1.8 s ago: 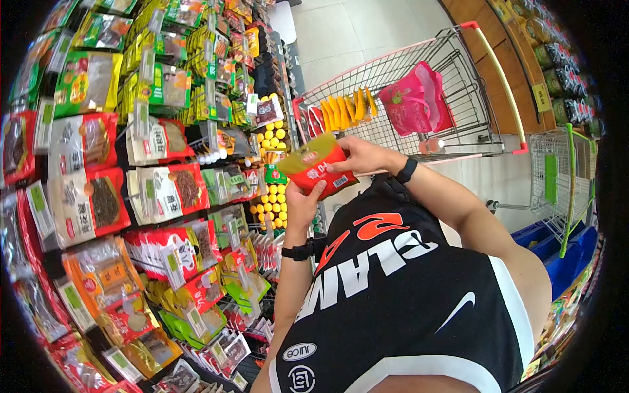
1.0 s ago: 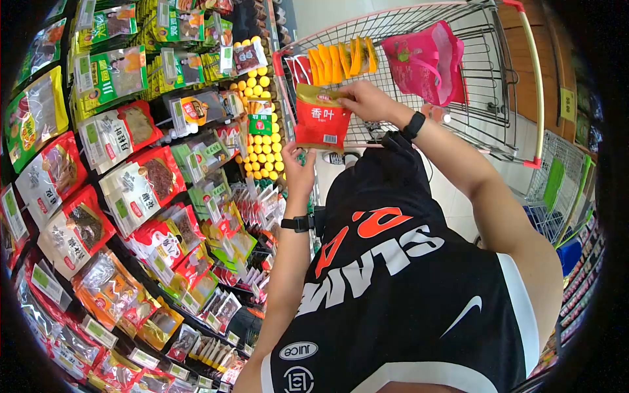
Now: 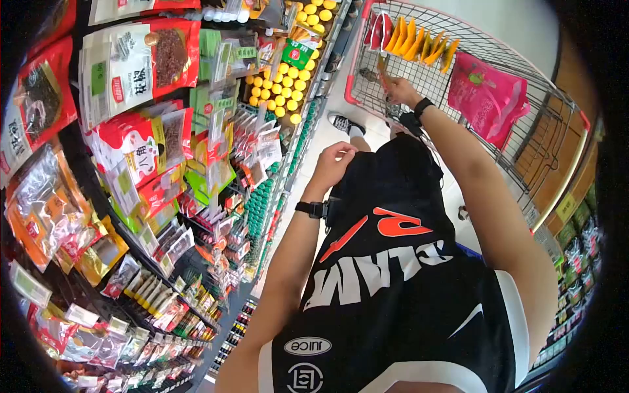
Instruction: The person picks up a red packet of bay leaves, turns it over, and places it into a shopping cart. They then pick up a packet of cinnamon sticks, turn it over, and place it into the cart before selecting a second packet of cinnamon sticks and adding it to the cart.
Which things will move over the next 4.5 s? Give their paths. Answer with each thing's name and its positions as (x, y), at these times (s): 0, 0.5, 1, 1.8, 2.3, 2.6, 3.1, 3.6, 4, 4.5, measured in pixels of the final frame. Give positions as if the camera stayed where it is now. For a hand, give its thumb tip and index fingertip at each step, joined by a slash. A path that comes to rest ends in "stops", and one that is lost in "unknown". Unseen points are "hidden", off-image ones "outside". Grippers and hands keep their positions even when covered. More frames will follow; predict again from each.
red and gold bay leaf packet: (382, 76) (369, 70) (376, 68) (370, 64) (365, 68) (365, 66) (367, 64) (366, 65) (364, 67) (383, 95)
left hand: (354, 152)/(355, 151) (336, 159)/(338, 156) (327, 159)/(329, 158) (316, 163)/(316, 160) (315, 163)/(315, 161) (315, 161)/(315, 159) (315, 158)/(315, 155) (313, 158)/(312, 155) (309, 152)/(308, 149) (212, 206)/(200, 194)
right hand: (386, 84)/(384, 88) (370, 86)/(370, 91) (363, 88)/(369, 88) (359, 79)/(365, 79) (361, 84)/(364, 80) (363, 82)/(366, 81) (361, 83)/(366, 81) (354, 77)/(357, 72) (356, 85)/(359, 82) (387, 100)/(382, 99)

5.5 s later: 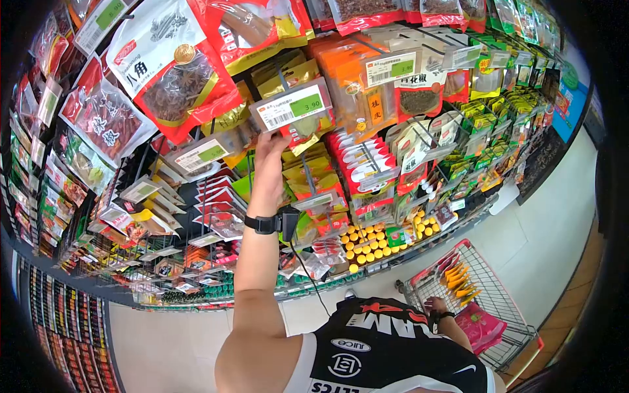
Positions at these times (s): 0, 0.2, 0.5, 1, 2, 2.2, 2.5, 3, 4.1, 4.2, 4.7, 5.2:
red and gold bay leaf packet: (300, 120) (301, 122) (302, 120) (297, 141) (437, 250) (443, 250) (422, 254) (394, 244) (388, 227) (395, 227) (400, 238) (411, 257)
left hand: (288, 137)/(286, 127) (292, 138)/(289, 132) (300, 135)/(295, 129) (286, 165)/(285, 149) (417, 252)/(423, 251) (422, 270)/(428, 263) (405, 255)/(396, 225) (384, 250)/(387, 238) (374, 249)/(382, 234) (378, 258)/(389, 241) (392, 248)/(390, 232) (401, 264)/(404, 257)
right hand: (430, 297)/(426, 298) (429, 298)/(425, 298) (428, 296)/(425, 296) (428, 298)/(424, 299) (477, 260)/(443, 255) (460, 269)/(452, 252) (433, 270)/(430, 265) (413, 252)/(409, 252) (410, 240)/(396, 226) (403, 243)/(401, 224) (409, 251)/(407, 241) (425, 253)/(422, 252)

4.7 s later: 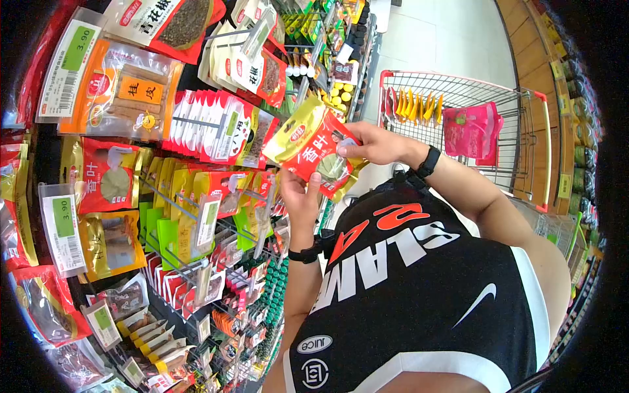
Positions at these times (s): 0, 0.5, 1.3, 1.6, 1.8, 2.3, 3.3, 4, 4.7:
red and gold bay leaf packet: (316, 149) (347, 152) (354, 148) (351, 144) (352, 135) (346, 132) (342, 140) (357, 149) (414, 133)
left hand: (318, 171)/(301, 156) (345, 169)/(341, 159) (358, 156)/(354, 154) (353, 152)/(349, 151) (370, 158)/(358, 146) (363, 156)/(350, 144) (347, 158)/(334, 147) (354, 160)/(352, 156) (407, 166)/(407, 153)
right hand: (337, 154)/(325, 145) (355, 138)/(352, 138) (365, 149)/(358, 138) (371, 160)/(367, 150) (370, 153)/(368, 146) (372, 161)/(370, 153) (376, 150)/(380, 157) (384, 151)/(387, 155) (423, 132)/(426, 140)

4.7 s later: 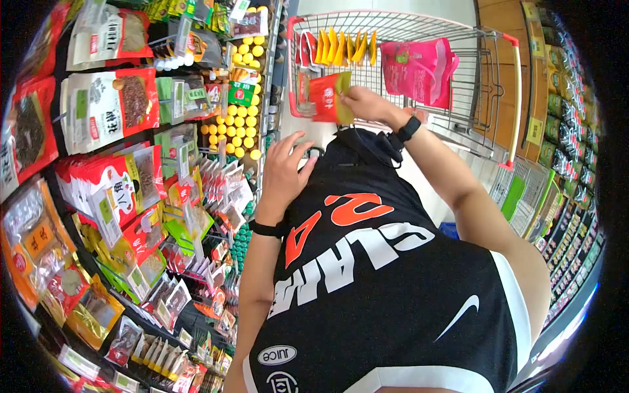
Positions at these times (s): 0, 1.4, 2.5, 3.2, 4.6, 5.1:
red and gold bay leaf packet: (330, 98) (311, 89) (309, 85) (309, 85) hidden hidden
left hand: (313, 159)/(311, 143) (294, 185)/(288, 176) (314, 173)/(309, 165) (311, 310)/(326, 254) (244, 382)/(241, 367) (235, 371)/(240, 351)
right hand: (340, 98)/(348, 104) (309, 92)/(313, 95) (322, 89)/(319, 92) (339, 69)/(337, 71) (72, 291)/(75, 273) (64, 282)/(63, 275)

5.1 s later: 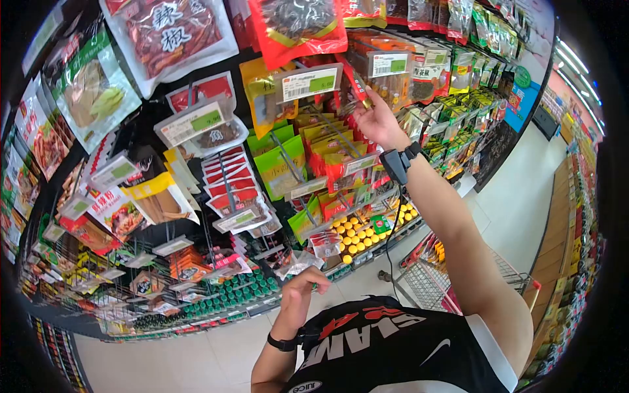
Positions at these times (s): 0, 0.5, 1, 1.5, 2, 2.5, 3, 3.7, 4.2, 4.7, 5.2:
red and gold bay leaf packet: (353, 82) (371, 98) (393, 144) (331, 247) (341, 266) (349, 259) (368, 275) (368, 276) (368, 272) (368, 268) (381, 268)
left hand: (290, 291)/(329, 285) (319, 285)/(337, 283) (345, 283)/(349, 281) (339, 265)/(332, 250) (347, 277)/(345, 264) (353, 279)/(351, 272) (347, 281)/(343, 271) (347, 280)/(330, 266) (348, 275)/(340, 268) (353, 280)/(345, 269) (367, 272)/(359, 261)
right hand: (368, 90)/(361, 90) (388, 111)/(378, 103) (407, 168)/(401, 154) (360, 270)/(352, 250) (357, 277)/(354, 271) (360, 269)/(357, 267) (403, 249)/(369, 254) (380, 272)/(375, 267) (390, 264)/(386, 259) (385, 261)/(391, 263) (396, 266)/(397, 266)

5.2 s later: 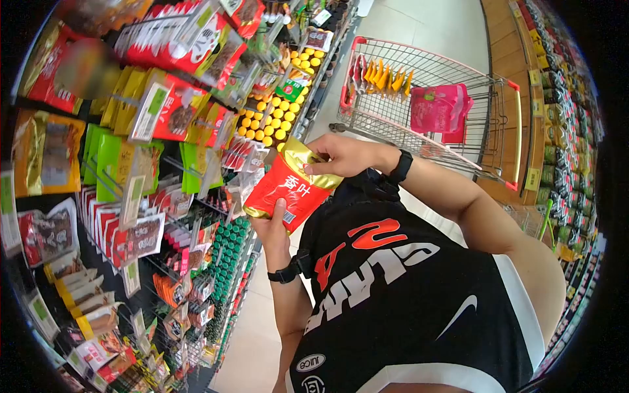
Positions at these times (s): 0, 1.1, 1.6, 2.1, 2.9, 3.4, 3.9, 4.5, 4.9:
red and gold bay leaf packet: (292, 187) (407, 86) (391, 107) (374, 105) (362, 99) (362, 97) stops
left hand: (281, 199)/(266, 188) (375, 99)/(366, 93) (378, 102)/(373, 100) (367, 108)/(363, 107) (361, 115)/(357, 115) (361, 103)/(359, 105) (360, 93)/(361, 96) (364, 89)/(363, 91) (353, 114)/(353, 113)
right hand: (308, 172)/(312, 166) (416, 84)/(411, 88) (390, 103)/(392, 107) (375, 103)/(379, 108) (362, 97)/(362, 103) (362, 95)/(361, 102) (357, 91)/(357, 96) (389, 103)/(388, 108) (390, 82)/(386, 86)

